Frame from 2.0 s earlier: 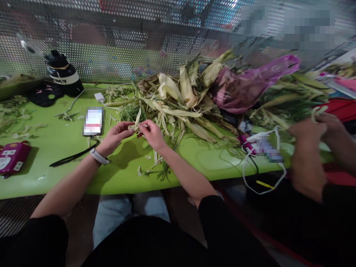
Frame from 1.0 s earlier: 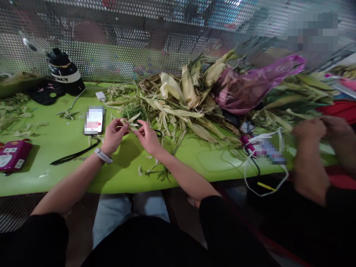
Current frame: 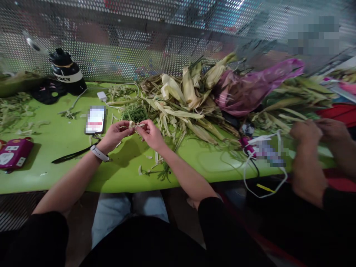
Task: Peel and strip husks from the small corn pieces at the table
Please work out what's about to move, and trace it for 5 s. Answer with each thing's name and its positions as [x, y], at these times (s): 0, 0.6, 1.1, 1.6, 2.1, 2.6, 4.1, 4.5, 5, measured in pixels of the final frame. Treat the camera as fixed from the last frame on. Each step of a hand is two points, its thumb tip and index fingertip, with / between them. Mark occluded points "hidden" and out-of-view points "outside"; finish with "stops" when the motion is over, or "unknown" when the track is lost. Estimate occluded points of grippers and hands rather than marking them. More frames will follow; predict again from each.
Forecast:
small pale corn husk piece: [133, 126] [132, 127] [134, 129] [135, 129] [136, 130] [135, 130] [143, 143] [141, 144] [138, 134]
left hand: [135, 130]/[134, 126] [134, 131]/[133, 129] [136, 133]/[131, 129] [136, 135]/[132, 130] [137, 137]/[133, 133] [137, 137]/[132, 130] [142, 150]/[133, 151] [142, 141]/[139, 147] [142, 137]/[140, 145]
right hand: [137, 127]/[140, 126] [137, 130]/[136, 130] [136, 130]/[138, 125] [136, 131]/[139, 124] [138, 131]/[141, 125] [138, 132]/[140, 124] [137, 133]/[141, 134] [135, 131]/[139, 133] [139, 128]/[146, 137]

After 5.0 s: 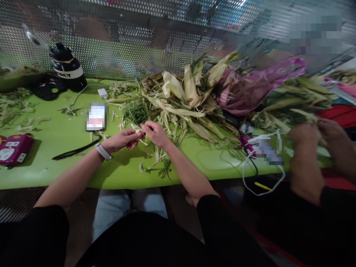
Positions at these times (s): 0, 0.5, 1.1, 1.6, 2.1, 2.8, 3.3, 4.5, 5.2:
small pale corn husk piece: [139, 131] [135, 124] [130, 119] [134, 123] [134, 123] [139, 138] [141, 138] [137, 126] [133, 121]
left hand: [143, 134]/[141, 142] [138, 126]/[135, 133] [134, 123]/[134, 125] [137, 125]/[138, 130] [137, 125]/[141, 125] [143, 137]/[141, 146] [144, 137]/[145, 145] [139, 128]/[137, 131] [133, 123]/[136, 119]
right hand: [140, 125]/[147, 134] [139, 127]/[143, 135] [134, 130]/[135, 136] [134, 132]/[134, 137] [130, 137]/[133, 141] [136, 131]/[134, 132] [142, 122]/[140, 128] [140, 124]/[143, 134] [133, 131]/[136, 135]

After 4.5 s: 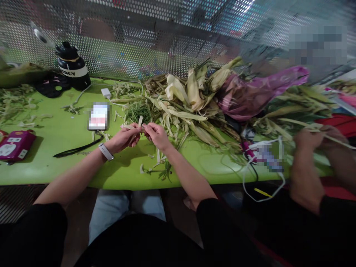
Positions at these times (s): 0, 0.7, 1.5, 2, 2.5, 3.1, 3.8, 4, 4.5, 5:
small pale corn husk piece: [140, 126] [137, 121] [143, 131] [145, 139] [145, 140] [144, 138] [144, 136] [138, 123] stops
left hand: [143, 128]/[140, 131] [136, 123]/[139, 119] [147, 138]/[149, 136] [146, 138]/[147, 140] [145, 138]/[146, 141] [145, 134]/[145, 140] [145, 134]/[145, 142] [136, 123]/[144, 123] [138, 124]/[141, 126] [139, 126]/[136, 116]
right hand: [143, 125]/[146, 135] [136, 131]/[138, 136] [147, 121]/[149, 125] [142, 128]/[141, 128] [144, 124]/[144, 126] [143, 125]/[148, 133] [147, 122]/[153, 127] [156, 117]/[156, 128] [136, 137]/[142, 142] [145, 124]/[145, 126]

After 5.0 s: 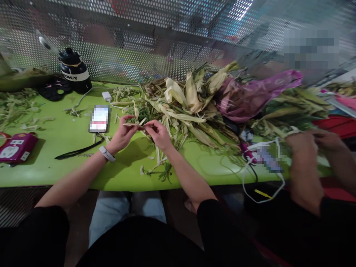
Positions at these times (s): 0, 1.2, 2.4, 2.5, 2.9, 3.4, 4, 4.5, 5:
small pale corn husk piece: [138, 125] [145, 133] [135, 125] [135, 125] [137, 126] [138, 126] [138, 127] [133, 124] [139, 125]
left hand: [139, 128]/[136, 119] [143, 132]/[148, 135] [137, 127]/[134, 122] [138, 128]/[137, 123] [136, 130]/[137, 125] [137, 127]/[137, 125] [138, 130]/[137, 126] [135, 125]/[131, 123] [140, 132]/[140, 128]
right hand: [145, 126]/[145, 128] [145, 124]/[145, 127] [136, 133]/[136, 134] [138, 132]/[138, 133] [139, 131]/[141, 131] [141, 130]/[141, 130] [140, 131]/[142, 127] [140, 133]/[137, 130] [142, 129]/[142, 130]

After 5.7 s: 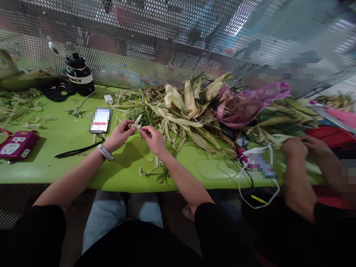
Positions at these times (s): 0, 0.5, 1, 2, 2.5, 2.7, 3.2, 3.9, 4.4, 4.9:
left hand: [137, 129]/[135, 125] [139, 133]/[140, 129] [139, 132]/[141, 126] [140, 134]/[140, 132] [140, 131]/[139, 131] [137, 128]/[136, 127] [140, 133]/[138, 130] [141, 135]/[140, 132] [141, 134]/[136, 133] [140, 134]/[136, 131]
right hand: [140, 132]/[140, 130] [140, 133]/[138, 134] [142, 131]/[140, 133] [142, 129]/[144, 132] [142, 128]/[146, 129] [144, 130]/[143, 126] [141, 131]/[142, 131] [141, 132]/[144, 133] [140, 131]/[145, 130] [142, 131]/[147, 125]

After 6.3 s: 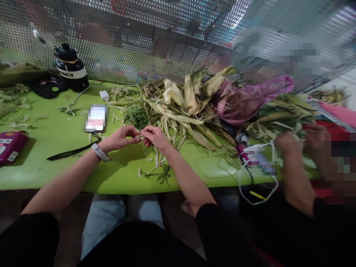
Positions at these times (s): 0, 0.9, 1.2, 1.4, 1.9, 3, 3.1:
right hand: [139, 132]/[141, 136] [138, 130]/[140, 132] [148, 122]/[151, 133] [141, 130]/[149, 138] [141, 130]/[147, 137] [142, 129]/[146, 135] [147, 125]/[148, 134]

